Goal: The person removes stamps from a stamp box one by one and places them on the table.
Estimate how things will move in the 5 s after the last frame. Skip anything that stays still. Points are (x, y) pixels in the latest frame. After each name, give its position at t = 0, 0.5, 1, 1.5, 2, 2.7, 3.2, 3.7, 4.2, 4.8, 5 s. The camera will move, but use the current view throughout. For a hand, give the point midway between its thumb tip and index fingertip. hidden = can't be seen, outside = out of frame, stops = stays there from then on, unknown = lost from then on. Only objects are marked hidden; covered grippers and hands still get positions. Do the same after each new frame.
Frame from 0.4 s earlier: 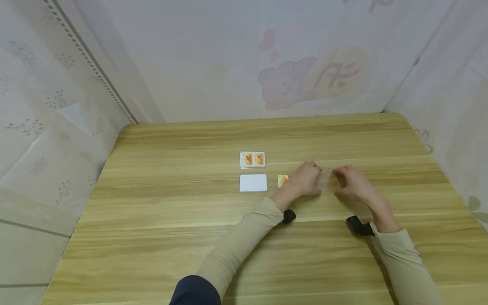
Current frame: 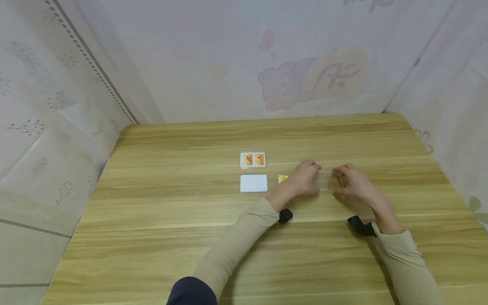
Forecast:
clear plastic box lid: (326, 181) (322, 180) (313, 180) (302, 180) (288, 179) (273, 181) (261, 181) (254, 182) stops
left hand: (314, 179) (308, 177) (300, 177) (288, 178) (276, 178) (260, 180) (248, 182) (241, 184) stops
right hand: (329, 182) (324, 181) (316, 181) (304, 180) (291, 179) (275, 180) (263, 182) (256, 184) stops

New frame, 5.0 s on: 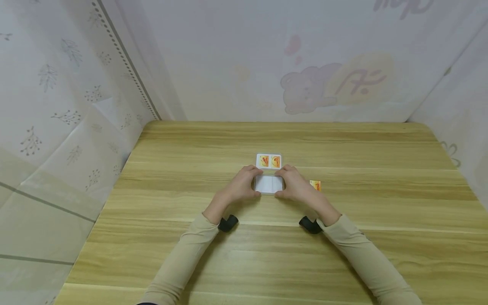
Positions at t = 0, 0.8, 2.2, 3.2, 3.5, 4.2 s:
left hand: (256, 184) (255, 184) (252, 162) stops
right hand: (269, 186) (269, 187) (272, 164) stops

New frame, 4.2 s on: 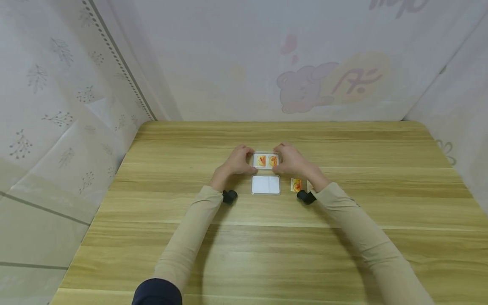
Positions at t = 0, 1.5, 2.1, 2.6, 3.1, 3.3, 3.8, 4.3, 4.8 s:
clear plastic box lid: (267, 159) (293, 159) (303, 160) (311, 161) (321, 162) (324, 163) (332, 163) (337, 165) (336, 166)
right hand: (268, 160) (295, 160) (306, 160) (314, 163) (324, 163) (327, 164) (335, 165) (340, 167) (340, 167)

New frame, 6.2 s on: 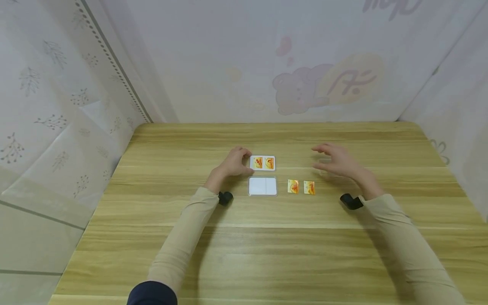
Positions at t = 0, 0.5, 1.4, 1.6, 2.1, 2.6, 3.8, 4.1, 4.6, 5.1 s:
right hand: (308, 158) (294, 155) (275, 156) (271, 157) (264, 160) (263, 161) (266, 159) (265, 158) (266, 157) (269, 158)

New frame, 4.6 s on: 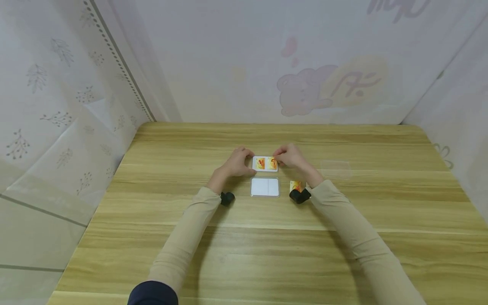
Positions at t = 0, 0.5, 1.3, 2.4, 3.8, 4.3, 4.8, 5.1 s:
yellow and red stamp: (274, 163) (275, 162) (286, 162) (303, 163) (307, 168) stops
right hand: (269, 158) (272, 158) (283, 157) (300, 158) (306, 163) (305, 163) (293, 158) (286, 158)

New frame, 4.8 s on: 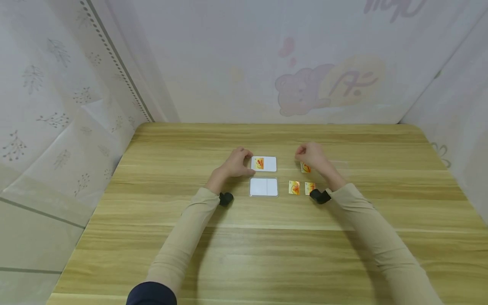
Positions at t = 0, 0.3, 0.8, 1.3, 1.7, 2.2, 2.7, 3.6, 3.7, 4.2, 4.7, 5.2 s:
yellow and red stamp: (259, 164) (259, 164) (259, 164) (259, 164) (259, 164) (259, 164) (259, 163) (259, 163) (260, 163) (260, 161) (264, 160) (274, 160)
right hand: (292, 157) (285, 156) (277, 156) (268, 157) (262, 156) (256, 157) (255, 160) (256, 160) (256, 159) (257, 158) (263, 157) (271, 156)

